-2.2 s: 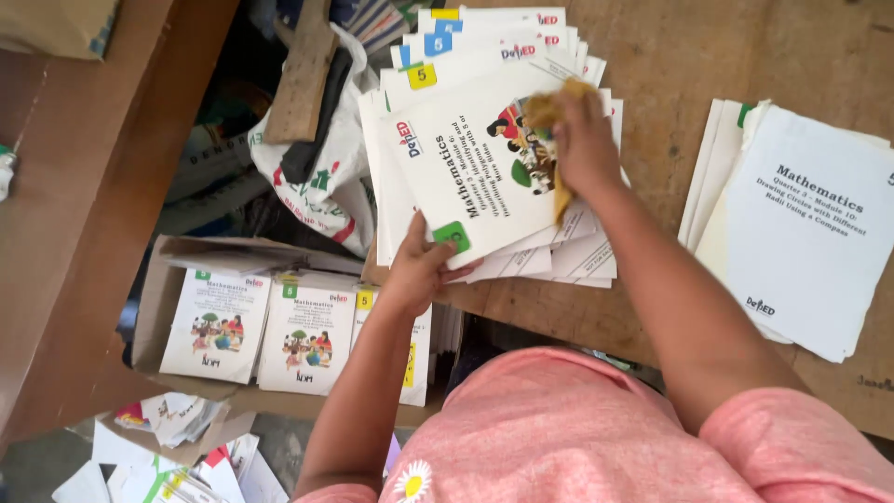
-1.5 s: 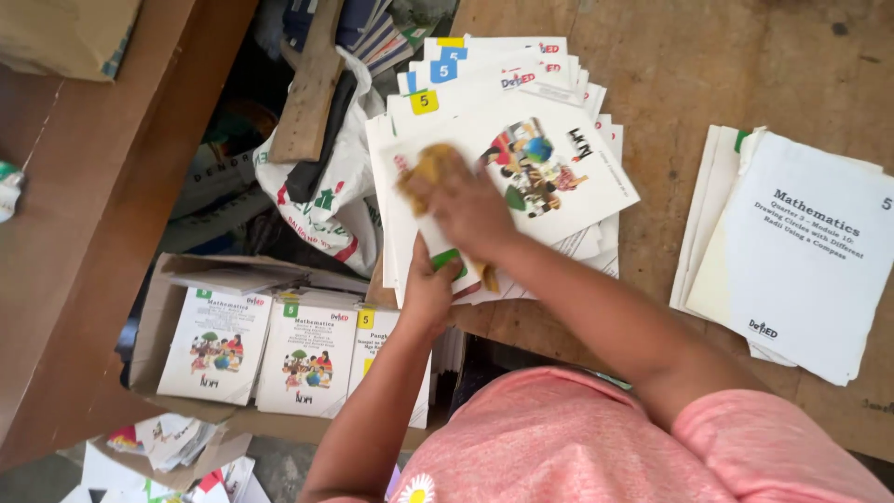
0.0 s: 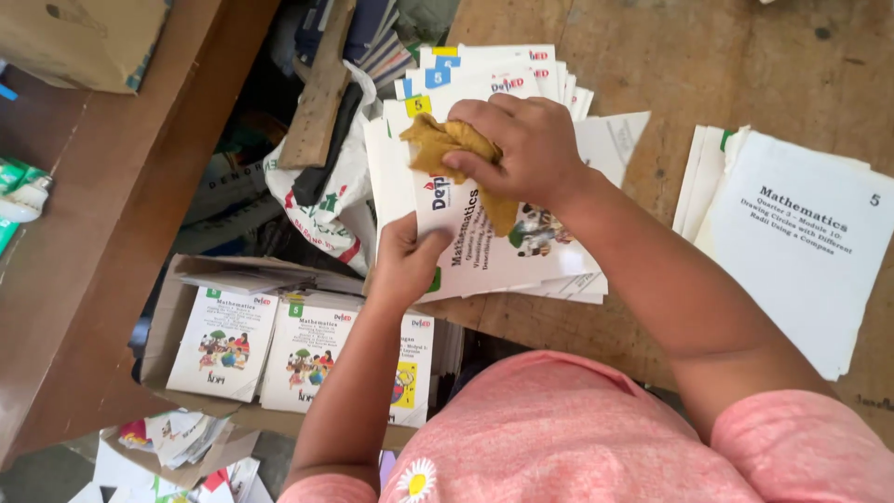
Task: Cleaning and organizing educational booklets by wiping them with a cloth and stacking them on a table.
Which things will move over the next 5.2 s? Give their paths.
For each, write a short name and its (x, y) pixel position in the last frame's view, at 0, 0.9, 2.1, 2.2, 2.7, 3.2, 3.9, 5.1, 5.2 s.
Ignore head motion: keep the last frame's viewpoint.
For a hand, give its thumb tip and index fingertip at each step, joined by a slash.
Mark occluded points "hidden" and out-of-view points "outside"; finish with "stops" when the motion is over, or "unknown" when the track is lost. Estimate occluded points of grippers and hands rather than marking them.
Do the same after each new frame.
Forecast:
mustard yellow cloth: (454, 151) (761, 42) (520, 180) (520, 180) (520, 180) (520, 180) (520, 180) (445, 82) (420, 95)
Mathematics booklet on polygons: (514, 217) (549, 124) (353, 201) (448, 182) (606, 187) (769, 230) stops
left hand: (442, 232)/(448, 229) (423, 219)/(449, 212) (259, 167)/(284, 149) (365, 102)/(363, 78) (689, 71)/(696, 55) (660, 243)/(664, 217) (675, 251)/(665, 210) (440, 255)/(408, 217) (440, 253)/(408, 215)
right hand: (444, 158)/(447, 119) outside/(814, 13) (533, 144)/(510, 125) (622, 127)/(548, 123) (675, 222)/(665, 205) (851, 254)/(867, 239) (827, 247)/(846, 225) (430, 103)/(430, 88) (412, 122)/(412, 96)

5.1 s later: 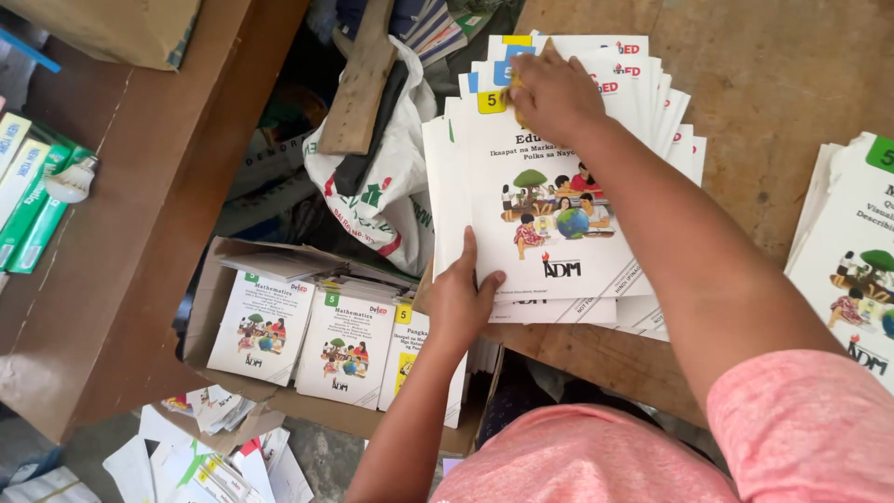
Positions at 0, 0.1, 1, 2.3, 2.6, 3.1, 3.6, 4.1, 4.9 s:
mustard yellow cloth: (522, 87) (493, 100) (595, 170) (603, 126) (473, 211) (545, 213) (790, 88) (670, 255) (670, 255)
Physical Education booklet: (552, 193) (552, 193) (552, 193) (548, 173) (562, 172) (566, 187) (548, 148) (554, 135) (890, 279)
left hand: (500, 277)/(467, 231) (500, 274)/(467, 229) (493, 274)/(466, 234) (561, 304)/(570, 301) (556, 303)/(562, 305) (558, 313)/(556, 315) (436, 247)/(438, 258) (412, 209)/(397, 169) (667, 319)/(684, 301)
right hand: (500, 107)/(501, 88) (479, 127)/(480, 97) (561, 189)/(568, 150) (573, 151)/(575, 111) (461, 242)/(443, 197) (531, 229)/(529, 188) (787, 75)/(777, 75) (675, 200)/(664, 164) outside

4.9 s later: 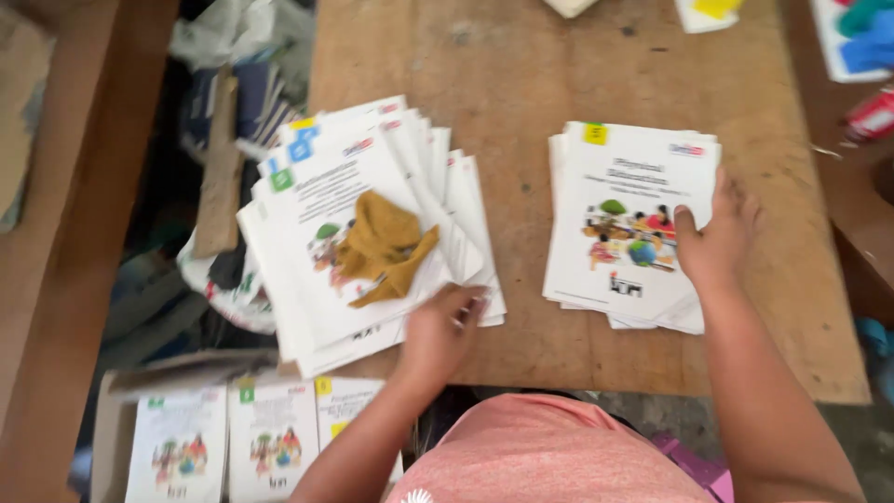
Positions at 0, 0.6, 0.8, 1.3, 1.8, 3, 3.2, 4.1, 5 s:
mustard yellow cloth: (383, 249) (352, 279) (384, 224) (371, 174) (346, 146) (387, 293) (503, 192) (302, 255) (467, 151)
Mathematics booklet on probability: (356, 245) (356, 245) (356, 245) (356, 223) (363, 226) (363, 230) (268, 199) (357, 216) (273, 233)
left hand: (476, 307)/(481, 289) (354, 309)/(306, 284) (358, 305)/(313, 285) (345, 312)/(324, 289) (341, 311)/(326, 289) (341, 300)/(319, 279) (261, 264)/(234, 242) (403, 322)/(407, 314) (191, 302)/(195, 312)
right hand: (674, 210)/(716, 169) (374, 290)/(349, 254) (402, 228)/(391, 198) (379, 188)/(380, 157) (348, 152)/(352, 125) (407, 287)/(398, 284) (537, 180)/(524, 166) (296, 282)/(282, 250) (470, 159)/(464, 147)

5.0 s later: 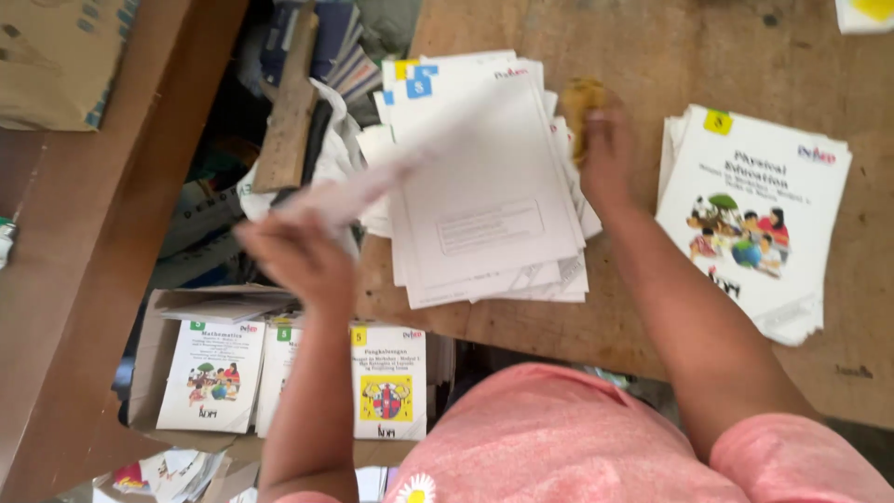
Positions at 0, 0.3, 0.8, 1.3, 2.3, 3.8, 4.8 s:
mustard yellow cloth: (583, 112) (507, 202) (520, 198) (520, 198) (446, 164) (473, 165) (431, 215)
Mathematics booklet on probability: (398, 161) (428, 122) (785, 192) (746, 217) stops
Mathematics booklet on line graphs: (482, 189) (482, 189) (482, 189) (482, 189) (482, 189) (508, 239) (485, 189)
left hand: (308, 218)/(306, 229) (278, 204)/(242, 180) (629, 245)/(626, 233) (499, 257)/(480, 227) (482, 287)/(446, 236) (460, 270)/(450, 276) (390, 242)/(443, 225)
right hand: (590, 119)/(582, 107) (545, 188)/(529, 155) (829, 257)/(858, 214) (709, 215)/(745, 169) (440, 194)/(429, 165) (467, 189)/(455, 162) (428, 232)/(413, 206)

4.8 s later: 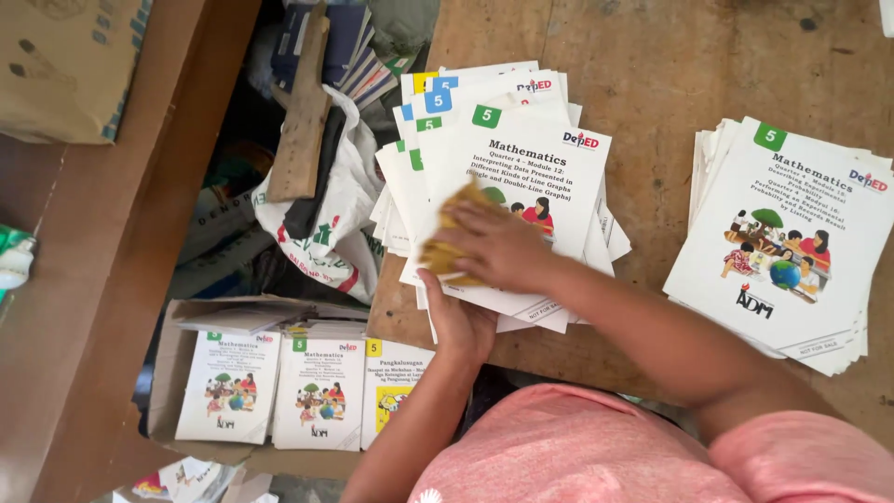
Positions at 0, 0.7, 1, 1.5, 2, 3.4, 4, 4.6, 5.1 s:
mustard yellow cloth: (455, 235) (609, 182) (498, 236) (594, 143) (515, 200) (535, 194) stops
Mathematics booklet on line graphs: (510, 207) (517, 206) (539, 222) (529, 218) (529, 236) (752, 235) outside (836, 250) (811, 249)
small stack of white booklets: (778, 245) (778, 245) (778, 245) (778, 245) (778, 245) (765, 238) outside (882, 241) (848, 238)
left hand: (413, 262)/(466, 242) (443, 254)/(476, 244) (445, 254)/(447, 236) (478, 292)/(467, 256) (487, 278)/(483, 230) (726, 210)/(672, 193) (786, 235)/(754, 184) (725, 263)/(694, 199) (704, 259)/(678, 220)
right hand: (452, 253)/(436, 224) (602, 195)/(598, 180) (470, 266)/(463, 252) (584, 146)/(576, 121) (520, 224)/(504, 184) (813, 239)/(845, 240) outside (888, 269)/outside (828, 269)/outside

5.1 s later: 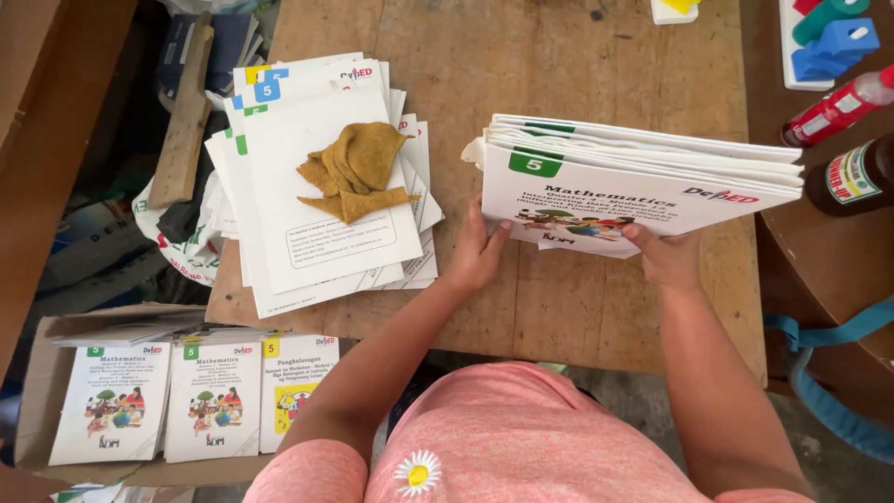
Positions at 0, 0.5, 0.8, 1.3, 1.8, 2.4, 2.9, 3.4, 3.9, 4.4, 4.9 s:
Mathematics booklet on line graphs: (608, 210) (592, 204) (428, 304) (325, 484) (297, 420) (282, 401) (193, 405) (130, 378) (122, 381) stops
small stack of white booklets: (612, 193) (580, 199) (405, 311) (316, 491) (287, 424) (271, 403) (182, 406) (118, 379) stops
left hand: (510, 223)/(490, 191) (488, 272)/(468, 243) (341, 399)/(314, 370) outside (253, 470)/(247, 466) (234, 437)/(234, 431) (135, 441)/(138, 434) (91, 421)/(78, 413) (88, 407)/(66, 390) (92, 406)/(65, 390) (99, 407)/(74, 389)
right hand: (620, 226)/(664, 180) (641, 242)/(657, 198) (476, 326)/(485, 306) (327, 467)/(349, 466) (321, 409)/(338, 400) (306, 395)/(327, 387) (229, 403)/(254, 394) (143, 394)/(176, 376) (127, 397)/(179, 380) (123, 383)/(175, 376) (129, 382)/(178, 376)

